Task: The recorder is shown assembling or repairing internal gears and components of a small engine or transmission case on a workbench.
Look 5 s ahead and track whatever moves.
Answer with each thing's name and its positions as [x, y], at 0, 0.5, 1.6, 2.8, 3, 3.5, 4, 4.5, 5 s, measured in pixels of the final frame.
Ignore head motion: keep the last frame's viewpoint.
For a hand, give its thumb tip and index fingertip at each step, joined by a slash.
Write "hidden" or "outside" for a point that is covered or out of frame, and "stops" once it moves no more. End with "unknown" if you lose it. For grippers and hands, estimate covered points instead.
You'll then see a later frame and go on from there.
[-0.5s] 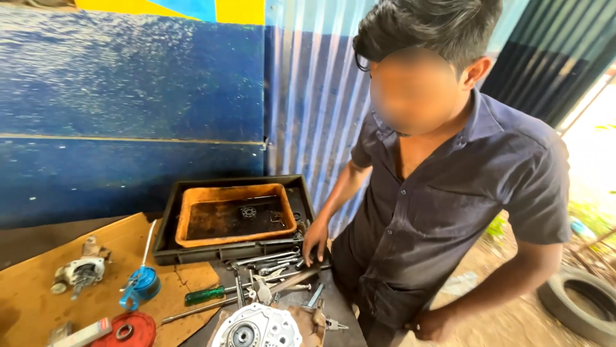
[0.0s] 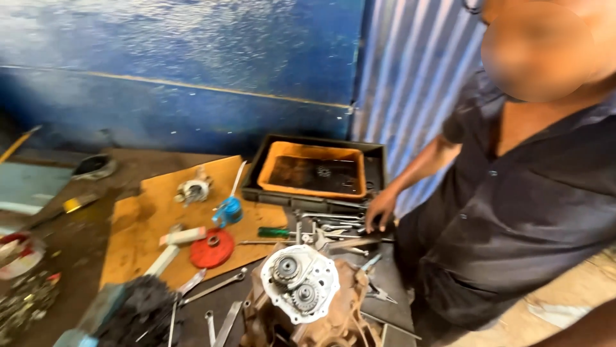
small grey rag wad: hidden hidden outside outside outside [335, 311] [298, 312] [303, 306] outside

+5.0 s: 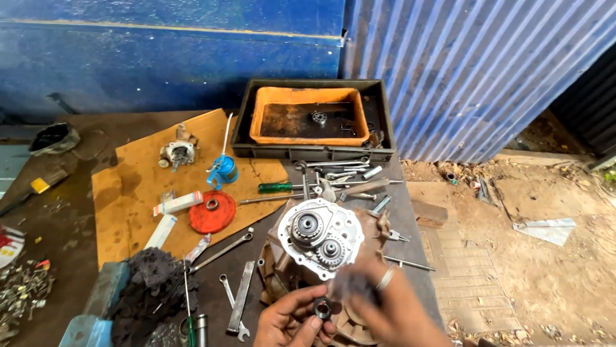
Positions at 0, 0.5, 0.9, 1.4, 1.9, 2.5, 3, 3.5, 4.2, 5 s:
small grey rag wad: [354, 286] [347, 312] [375, 308] [352, 316] [401, 293] hidden hidden hidden hidden hidden
steel shaft nut: [322, 308] [326, 305] [329, 295] [331, 300] [333, 306] [322, 284] [321, 245] [336, 241] [334, 242] [329, 238]
left hand: [317, 320]/[321, 291] [322, 316]/[325, 295] [325, 307]/[323, 282] [334, 327]/[330, 300] [319, 312]/[331, 289] [316, 294]/[317, 269] [324, 253]/[323, 233] [341, 251]/[338, 233] [327, 253]/[336, 231] [321, 247]/[328, 225]
right hand: [356, 283]/[352, 265] [339, 317]/[349, 307] [375, 315]/[371, 310] [342, 332]/[347, 322] [392, 306]/[391, 298] outside unknown

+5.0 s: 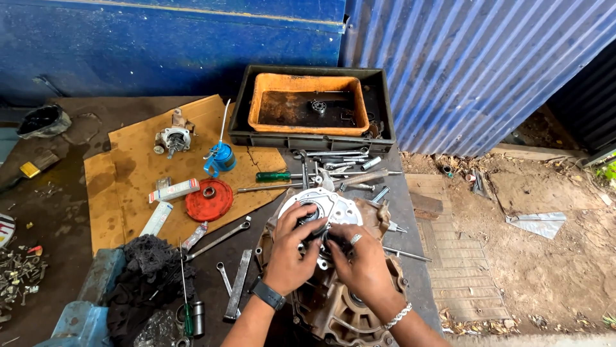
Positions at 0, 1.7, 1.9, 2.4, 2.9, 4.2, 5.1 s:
left hand: [317, 242]/[325, 220] [310, 245]/[320, 223] [309, 245]/[320, 223] [307, 246]/[320, 222] [306, 246]/[321, 222] [302, 248]/[320, 223] [301, 248]/[320, 223]
right hand: [330, 245]/[333, 230] [325, 246]/[335, 230] [323, 245]/[336, 228] [336, 251]/[326, 231] [319, 248]/[338, 222] [354, 252]/[346, 237] [356, 251]/[346, 238]

